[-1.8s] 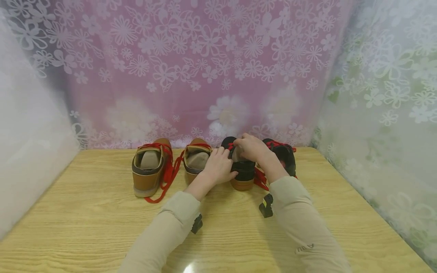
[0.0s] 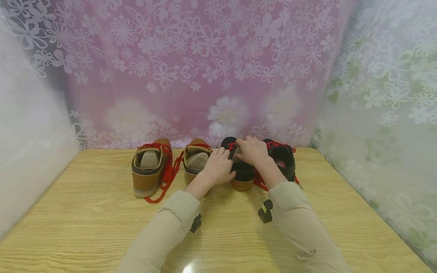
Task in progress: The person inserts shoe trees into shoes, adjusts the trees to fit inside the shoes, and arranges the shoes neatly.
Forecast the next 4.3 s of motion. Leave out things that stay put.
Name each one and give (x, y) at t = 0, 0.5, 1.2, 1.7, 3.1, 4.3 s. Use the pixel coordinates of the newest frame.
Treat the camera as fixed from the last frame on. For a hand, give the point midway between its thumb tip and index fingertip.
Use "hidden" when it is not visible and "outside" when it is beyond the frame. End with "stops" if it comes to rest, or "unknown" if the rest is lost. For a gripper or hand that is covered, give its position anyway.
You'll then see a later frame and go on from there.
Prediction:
left hand: (235, 168) (235, 169) (235, 169) (235, 169) (240, 168) (264, 173)
right hand: (240, 152) (241, 153) (240, 152) (241, 152) (246, 154) (282, 159)

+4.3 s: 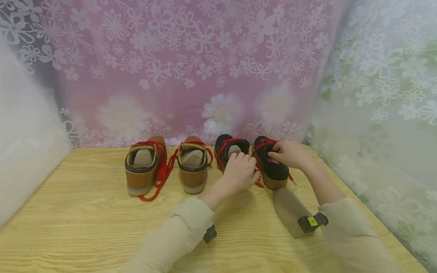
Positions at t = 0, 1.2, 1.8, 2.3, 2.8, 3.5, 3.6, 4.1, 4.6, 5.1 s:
beige shoe tree: (292, 212) (292, 212) (295, 211) (292, 208) (290, 208) (297, 201) (298, 199) (313, 176) (310, 157) (299, 152)
left hand: (258, 169) (275, 172) stops
right hand: (276, 156) (294, 199) (295, 218) (296, 225) (297, 222) (308, 208) (309, 206) (324, 184) (324, 163) (311, 154)

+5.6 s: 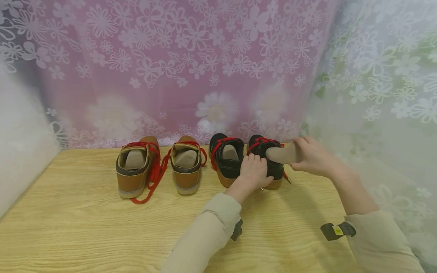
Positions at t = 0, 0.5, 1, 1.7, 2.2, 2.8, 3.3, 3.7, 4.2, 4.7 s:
beige shoe tree: (283, 154) (279, 153) (276, 152) (273, 150) (271, 151) (269, 151) stops
right hand: (296, 152) (291, 151) (285, 149) (280, 145) (278, 148) (275, 149) (273, 148) (271, 148) stops

